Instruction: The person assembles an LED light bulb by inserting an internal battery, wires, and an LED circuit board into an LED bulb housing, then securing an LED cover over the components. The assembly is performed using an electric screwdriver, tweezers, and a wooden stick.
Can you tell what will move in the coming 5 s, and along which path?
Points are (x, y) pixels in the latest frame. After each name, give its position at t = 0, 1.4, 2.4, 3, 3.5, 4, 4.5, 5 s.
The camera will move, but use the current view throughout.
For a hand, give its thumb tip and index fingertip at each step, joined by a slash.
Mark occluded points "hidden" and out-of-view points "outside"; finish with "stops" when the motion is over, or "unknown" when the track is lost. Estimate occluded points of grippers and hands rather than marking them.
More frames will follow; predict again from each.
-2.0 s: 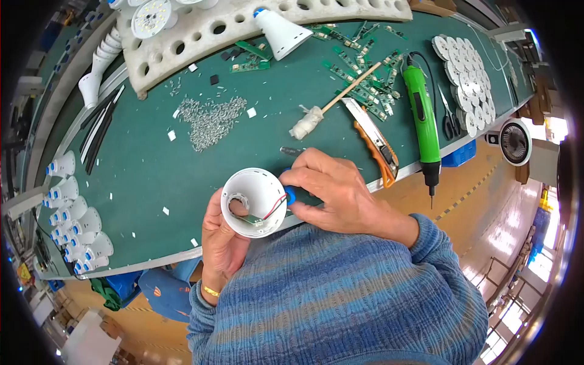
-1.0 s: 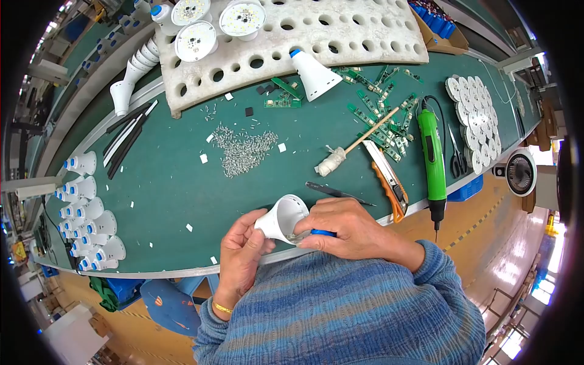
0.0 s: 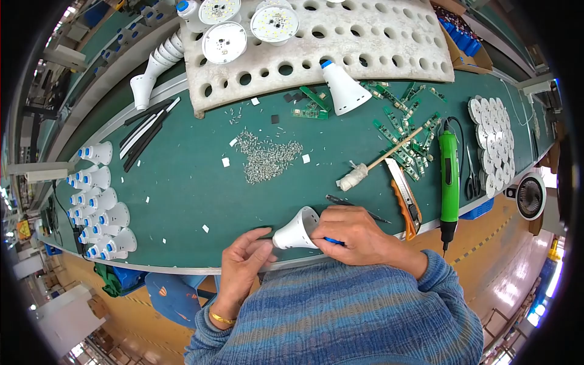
white cone-shaped bulb housing: (297, 230) (315, 242) (316, 253) stops
blue cylindrical battery: (333, 241) (350, 234) hidden (346, 245) (343, 245) (350, 246) (348, 246) (346, 245)
left hand: (270, 246)/(268, 231) (284, 158)/(280, 157) (300, 237)/(301, 216) (301, 233)/(304, 216) stops
right hand: (319, 242)/(320, 238) (337, 228)/(338, 217) (317, 230)/(323, 229) (323, 229)/(329, 226) (326, 226)/(331, 227) (327, 226)/(334, 227) (328, 225)/(333, 225) (325, 231)/(335, 232)

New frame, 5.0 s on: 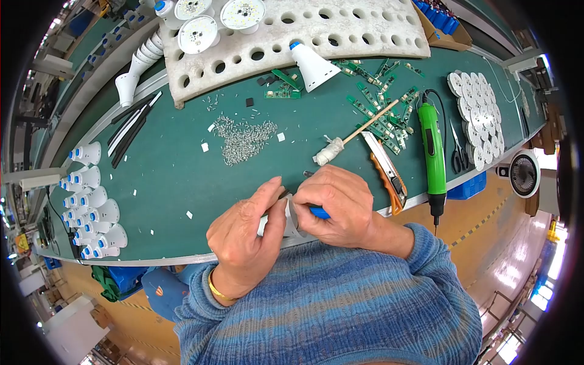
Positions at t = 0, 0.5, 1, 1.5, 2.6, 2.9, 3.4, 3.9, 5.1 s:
white cone-shaped bulb housing: (287, 220) (287, 220) (287, 220) (287, 220) (287, 220) (287, 220) (310, 207) (319, 205) (319, 231)
blue cylindrical battery: (318, 212) (314, 215) (322, 217) (324, 217) (336, 211) (338, 209) hidden hidden hidden
small black foam pad: (283, 194) (288, 195) (294, 202) (279, 189) (311, 226) (311, 210) (303, 216) (307, 212) hidden
left hand: (275, 202)/(274, 179) (277, 192)/(278, 179) (292, 209)/(290, 189) (272, 187)/(283, 177) (306, 228)/(292, 196) (255, 236)/(245, 227) (266, 237)/(267, 230) (265, 226)/(266, 221) (271, 228)/(273, 207)
right hand: (297, 199)/(305, 198) (297, 200)/(302, 202) (303, 206)/(312, 206) (344, 230)/(354, 225) (323, 229)/(326, 221) (321, 213)/(323, 206) (312, 220)/(315, 212) (318, 216)/(321, 209) (305, 229)/(304, 224)

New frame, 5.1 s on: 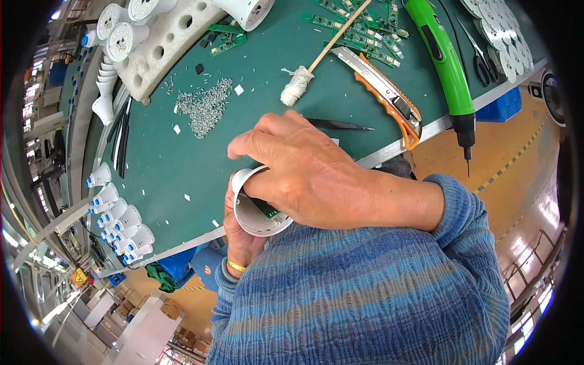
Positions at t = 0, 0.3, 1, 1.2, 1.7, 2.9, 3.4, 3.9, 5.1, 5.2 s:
white cone-shaped bulb housing: (260, 202) (255, 200) (256, 199) (255, 199) (255, 201) (248, 211) (246, 209) (233, 196) (215, 184) (225, 188)
blue cylindrical battery: hidden hidden hidden hidden hidden hidden hidden (275, 187) (195, 195) (202, 194)
left hand: (242, 197)/(246, 171) (235, 195)/(242, 168) (234, 201)/(246, 168) (233, 201)/(245, 168) (235, 200)/(248, 165) (219, 189)/(241, 178) (217, 196)/(236, 180) (214, 213)/(215, 180) (200, 200)/(203, 176) (208, 208)/(205, 170)
right hand: (264, 195)/(262, 189) (260, 193)/(259, 188) (256, 193)/(255, 190) (256, 194)/(254, 192) (258, 197)/(253, 194) (274, 215)/(257, 204) (272, 217)/(242, 199) (280, 196)/(265, 173) (229, 201)/(200, 187) (232, 204)/(205, 189)

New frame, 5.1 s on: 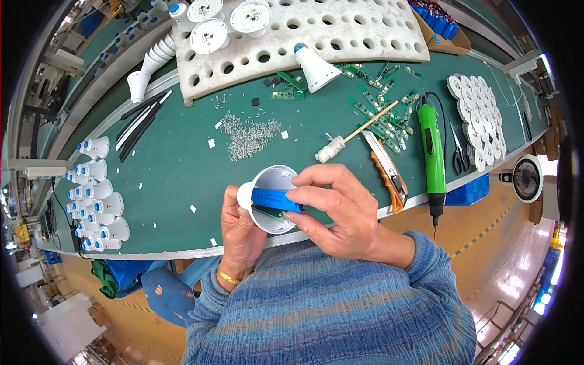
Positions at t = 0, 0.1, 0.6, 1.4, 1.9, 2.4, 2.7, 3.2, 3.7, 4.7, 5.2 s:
white cone-shaped bulb housing: (272, 199) (277, 205) (273, 208) (260, 210) (262, 209) (268, 210) (270, 211) (278, 216) (282, 213) (278, 217) (284, 219)
blue cylindrical battery: (276, 199) (281, 200) (277, 197) (273, 196) (271, 197) (281, 198) (278, 201) (277, 205) (281, 204) (282, 220) (291, 224)
left hand: (245, 210)/(247, 192) (246, 220)/(250, 187) (246, 206)/(247, 199) (237, 215)/(250, 192) (244, 211)/(254, 193) (252, 210)/(258, 195) (254, 208)/(263, 191) (256, 212)/(266, 190) (251, 194)/(279, 185) (245, 187)/(268, 187) (254, 192)/(272, 196)
right hand: (291, 214)/(294, 192) (291, 216)/(295, 195) (298, 221)/(292, 206) (294, 211)/(296, 190) (295, 219)/(291, 199) (301, 220)/(290, 208) (300, 220)/(290, 212) (304, 225)/(293, 221) (301, 223)/(288, 217) (288, 234)/(277, 195) (296, 233)/(282, 198)

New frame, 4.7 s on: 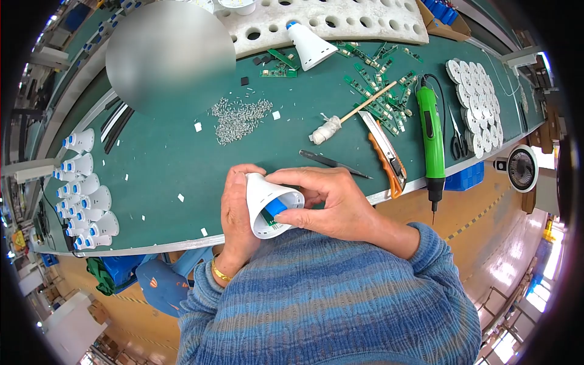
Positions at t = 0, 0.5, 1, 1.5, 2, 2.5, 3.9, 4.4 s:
white cone-shaped bulb housing: (271, 204) (278, 206) (277, 205) (273, 198) (264, 189) (263, 184) (251, 186) (256, 188)
blue cylindrical battery: (276, 208) (286, 212) (284, 209) (273, 195) (262, 180) (258, 175) (250, 177) (250, 179)
left hand: (234, 173)/(260, 172) (244, 177)/(264, 181) (243, 177)/(264, 181) (237, 173)/(261, 175) (231, 174)/(255, 167) (224, 175)/(245, 167) (224, 178)/(244, 165) (229, 177)/(251, 166)
right hand: (283, 223)/(270, 181) (292, 221)/(276, 183) (288, 215)/(275, 183) (283, 208)/(271, 177) (282, 188)/(287, 165) (278, 185)/(279, 166) (268, 191)/(264, 179) (272, 199)/(259, 182)

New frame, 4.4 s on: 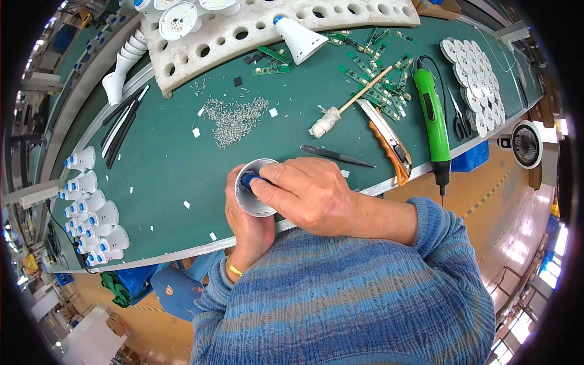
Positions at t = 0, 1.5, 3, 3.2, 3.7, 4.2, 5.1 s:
white cone-shaped bulb housing: (259, 188) (276, 204) (267, 203) (269, 203) (271, 201) (278, 209) (271, 209)
blue cylindrical battery: (251, 180) (280, 208) (262, 203) (270, 204) stops
left hand: (231, 180)/(252, 167) (239, 178)/(264, 177) (232, 181)/(260, 182) (236, 180)/(261, 182) (234, 180)/(259, 178) (241, 172)/(269, 183) (226, 178)/(264, 184)
right hand: (276, 199)/(260, 183) (281, 218)/(263, 179) (265, 213)/(252, 185) (269, 211)/(256, 184) (271, 212)/(253, 178) (279, 214)/(255, 185) (277, 218)/(251, 186)

